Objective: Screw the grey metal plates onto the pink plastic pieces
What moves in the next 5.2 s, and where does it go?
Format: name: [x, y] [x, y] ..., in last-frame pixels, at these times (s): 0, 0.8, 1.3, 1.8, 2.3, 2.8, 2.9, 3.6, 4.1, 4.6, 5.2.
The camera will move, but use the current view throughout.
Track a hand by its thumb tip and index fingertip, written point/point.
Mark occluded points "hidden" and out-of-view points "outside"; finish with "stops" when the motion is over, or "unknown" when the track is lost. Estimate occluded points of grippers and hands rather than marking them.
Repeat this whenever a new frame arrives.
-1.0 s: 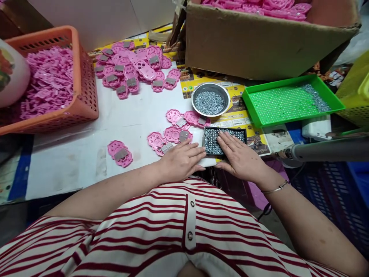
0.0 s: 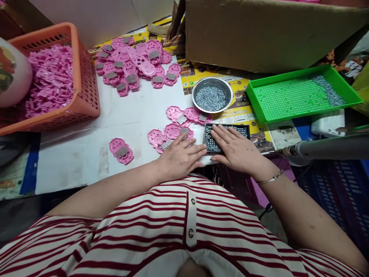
left hand: [202, 161]/[206, 152] [201, 162]/[205, 152] [201, 160]/[204, 152] [206, 152]/[205, 150] [209, 153]/[200, 149] [204, 150]/[201, 150] [204, 150]/[201, 151] [203, 150]/[202, 151] stops
right hand: [210, 160]/[210, 132] [220, 160]/[213, 145] [206, 149]/[204, 132] [211, 160]/[207, 134] [208, 162]/[205, 136] [204, 158]/[203, 139] [206, 158]/[203, 139] [204, 158]/[202, 131] [219, 162]/[207, 147] [207, 150]/[199, 138] [213, 156]/[203, 140]

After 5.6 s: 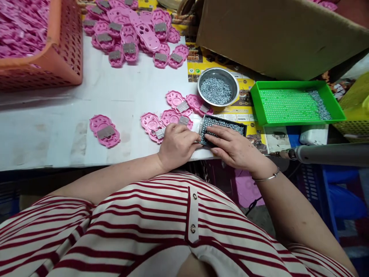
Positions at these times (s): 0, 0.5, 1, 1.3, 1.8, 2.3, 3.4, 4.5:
right hand: [211, 151]/[202, 137] [208, 137]/[206, 133] [204, 132]/[203, 130] [207, 136]/[205, 133] [207, 132]/[207, 131] [208, 133]/[207, 133] [213, 137]/[210, 133] [206, 128]/[204, 126]

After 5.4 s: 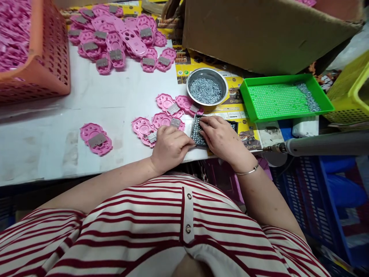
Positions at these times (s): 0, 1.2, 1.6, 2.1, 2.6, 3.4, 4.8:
right hand: [201, 132]/[198, 123] [195, 157]/[200, 128] [203, 158]/[216, 128] [197, 156]/[196, 131] [207, 158]/[201, 139] [221, 144]/[216, 141] [198, 138]/[198, 138]

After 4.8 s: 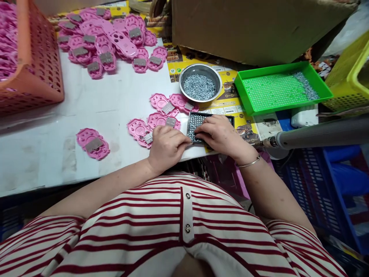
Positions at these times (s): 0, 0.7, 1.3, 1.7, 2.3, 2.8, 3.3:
black perforated screw tray: [211, 129] [211, 128] [210, 128] [211, 129] [209, 130] [209, 120] [207, 128]
left hand: [189, 139]/[188, 143] [189, 140]/[188, 143] [189, 140]/[189, 143] [196, 146]/[194, 131] [186, 122]/[188, 108] [177, 97]/[192, 97] [173, 92]/[193, 98]
right hand: [195, 135]/[195, 135] [197, 136]/[196, 136] [200, 133]/[200, 129] [235, 122]/[233, 108] [240, 118]/[232, 109] [246, 119]/[233, 108] [249, 116]/[234, 106]

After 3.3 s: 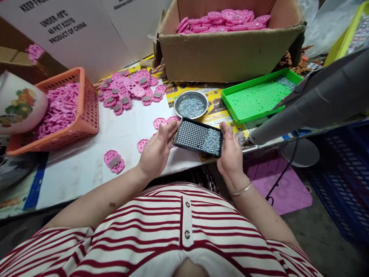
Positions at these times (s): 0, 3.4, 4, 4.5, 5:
grey electric screwdriver: [311, 104] hidden [234, 123] [235, 121] [229, 138]
pink plastic piece with grey plate: hidden [151, 144] [167, 142] stops
pink plastic piece with shiny plate: [143, 145] [143, 145] [157, 111] [134, 104] [105, 96]
pink plastic piece with grey plate: [160, 123] [160, 123] [163, 100] hidden hidden
pink plastic piece with grey plate: [174, 121] [174, 121] [176, 111] hidden hidden
left hand: [161, 115]/[181, 116] [159, 149]/[163, 147] [177, 121]/[178, 110] [148, 94]/[149, 85] [176, 150]/[174, 144]

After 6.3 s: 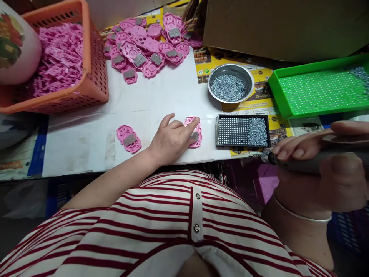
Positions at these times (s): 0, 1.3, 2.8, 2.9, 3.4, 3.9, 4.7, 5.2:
grey electric screwdriver: [323, 158] [292, 137] [264, 118] [265, 116] [267, 113] [269, 107] [262, 125] [268, 123]
left hand: [192, 136]/[198, 120] [198, 142]/[203, 131] [201, 142]/[202, 140] [201, 142]/[202, 141] [201, 142]/[201, 141] [201, 142]/[202, 142] [204, 145]/[202, 147] [205, 149]/[201, 137]
right hand: [337, 151]/[346, 125] [255, 138]/[260, 117] [232, 119]/[232, 103] [231, 119]/[232, 103] [224, 118]/[226, 102] [225, 115]/[225, 99] [251, 120]/[242, 109] [216, 127]/[223, 101]

